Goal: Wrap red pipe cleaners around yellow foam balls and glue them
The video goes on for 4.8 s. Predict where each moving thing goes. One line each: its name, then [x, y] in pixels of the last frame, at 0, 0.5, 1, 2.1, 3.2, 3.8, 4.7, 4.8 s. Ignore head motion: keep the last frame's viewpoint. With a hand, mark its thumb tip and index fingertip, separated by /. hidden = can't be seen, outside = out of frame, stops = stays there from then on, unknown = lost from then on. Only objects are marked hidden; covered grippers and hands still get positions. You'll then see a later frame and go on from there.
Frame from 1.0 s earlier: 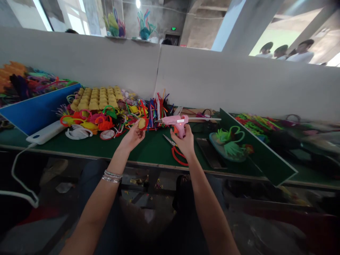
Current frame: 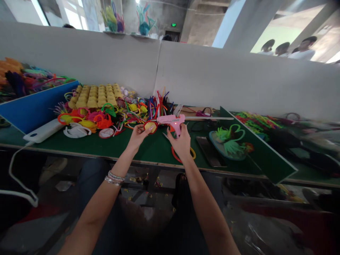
pink hot glue gun: [174, 122] [173, 122] [172, 122] [175, 121] [176, 121] [176, 121] [179, 121] [182, 120]
yellow foam ball with red pipe cleaner: [150, 127] [150, 128] [150, 128] [148, 126] [148, 126] [148, 125] [145, 123] [143, 122]
left hand: [153, 128]/[144, 126] [152, 128]/[143, 126] [153, 128]/[143, 126] [151, 127]/[141, 125] [150, 127]/[142, 125] [150, 127]/[142, 125] [145, 123]/[139, 124] [143, 122]/[138, 123]
right hand: [168, 130]/[176, 126] [169, 130]/[176, 126] [170, 131]/[175, 126] [174, 131]/[178, 125] [174, 130]/[178, 125] [176, 130]/[177, 126] [178, 129]/[183, 125] [180, 128]/[185, 124]

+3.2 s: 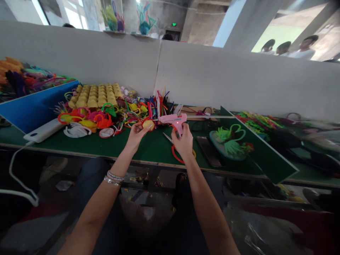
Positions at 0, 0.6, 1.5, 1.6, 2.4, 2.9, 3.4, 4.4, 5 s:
pink hot glue gun: [176, 121] [176, 120] [179, 120] [183, 120] [167, 133] [170, 137] stops
yellow foam ball with red pipe cleaner: [148, 125] [148, 125] [145, 122] [143, 122] [148, 126] [150, 128] [152, 129] [153, 131] [155, 133]
left hand: [151, 127]/[142, 125] [150, 126]/[142, 125] [146, 123]/[140, 124] [143, 121]/[138, 123] [150, 129]/[143, 123] [154, 133]/[147, 118] [154, 135]/[152, 123] [155, 136]/[154, 125] [154, 137]/[155, 127]
right hand: [174, 130]/[178, 125] [176, 130]/[178, 126] [178, 129]/[183, 124] [180, 127]/[186, 124] [166, 138]/[173, 137] [158, 144]/[158, 142] [163, 135]/[167, 132] [162, 137]/[164, 133] [166, 135]/[165, 138]

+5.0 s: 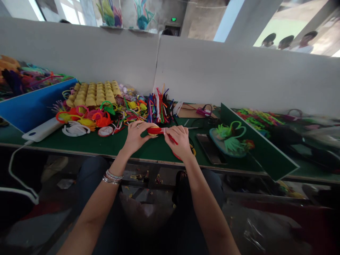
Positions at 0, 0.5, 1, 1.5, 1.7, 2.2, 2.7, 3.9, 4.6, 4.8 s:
left hand: [153, 135]/[155, 125] [156, 137]/[156, 126] [157, 140]/[157, 128] [158, 140]/[157, 128] [158, 142]/[157, 130] [157, 143]/[155, 133] [158, 141]/[156, 131] stops
right hand: [165, 133]/[165, 136] [166, 132]/[167, 137] [167, 132]/[169, 138] [166, 132]/[169, 139] [165, 133]/[168, 139] [162, 135]/[164, 139] [162, 136]/[162, 138] [164, 137]/[164, 139] [166, 134]/[169, 127] [163, 137]/[165, 132]

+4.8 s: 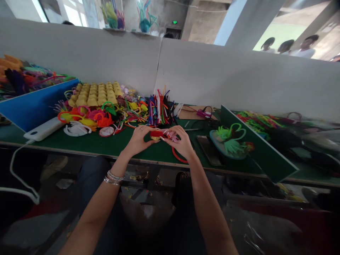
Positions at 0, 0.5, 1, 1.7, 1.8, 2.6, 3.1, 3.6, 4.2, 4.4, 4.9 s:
right hand: [164, 138]/[166, 133] [164, 139]/[165, 135] [163, 139]/[164, 135] [165, 138]/[167, 135] [170, 133]/[172, 129] [167, 135]/[165, 137] [168, 134]/[169, 139] [167, 134]/[167, 139] [167, 134]/[168, 139] [166, 134]/[166, 138] [170, 137]/[168, 139]

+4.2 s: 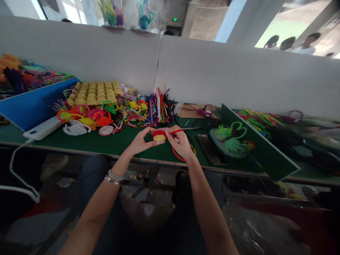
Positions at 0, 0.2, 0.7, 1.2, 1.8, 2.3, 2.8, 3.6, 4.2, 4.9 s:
pink hot glue gun: [171, 132] [171, 132] [171, 132] [171, 132] [171, 132] [171, 132] [171, 132] [171, 132] [170, 131] [179, 129]
yellow foam ball with red pipe cleaner: [159, 136] [159, 136] [159, 136] [159, 137] [159, 138] [158, 139] [155, 133] [150, 130] [138, 123] [141, 125]
left hand: [160, 142]/[158, 133] [161, 142]/[158, 133] [161, 142]/[158, 133] [161, 143]/[158, 133] [160, 145]/[158, 133] [159, 145]/[158, 134] [153, 139]/[153, 129] [148, 126]/[152, 128] [134, 119]/[142, 123] [138, 120]/[145, 124]
right hand: [167, 133]/[168, 137] [166, 133]/[166, 137] [169, 136]/[167, 138] [169, 136]/[168, 138] [169, 140]/[170, 143] [166, 140]/[167, 143] [175, 137]/[176, 138] [182, 128]/[183, 128] [174, 137]/[178, 138] [186, 130]/[188, 133]

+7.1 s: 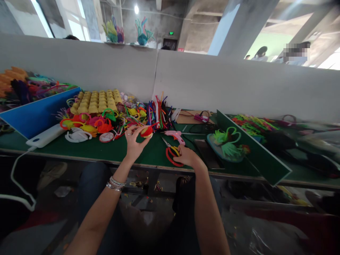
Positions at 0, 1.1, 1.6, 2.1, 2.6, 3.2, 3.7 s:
yellow foam ball with red pipe cleaner: [147, 131] [138, 129] [148, 135] [149, 134] [150, 134] [149, 134] [144, 133]
scissors with red and yellow handles: [173, 152] [169, 139] [167, 141] [167, 141] [166, 142] [165, 141] [159, 141]
left hand: [150, 136]/[146, 127] [135, 125]/[142, 130] [146, 129]/[149, 130] [146, 129]/[149, 130] [146, 130]/[149, 132] [146, 130]/[149, 134] [141, 128]/[145, 131]
right hand: [175, 159]/[178, 154] [164, 145]/[171, 135] [162, 147]/[168, 136] [163, 146]/[168, 136] [162, 146]/[167, 139] [162, 146]/[168, 137] [156, 143]/[162, 136]

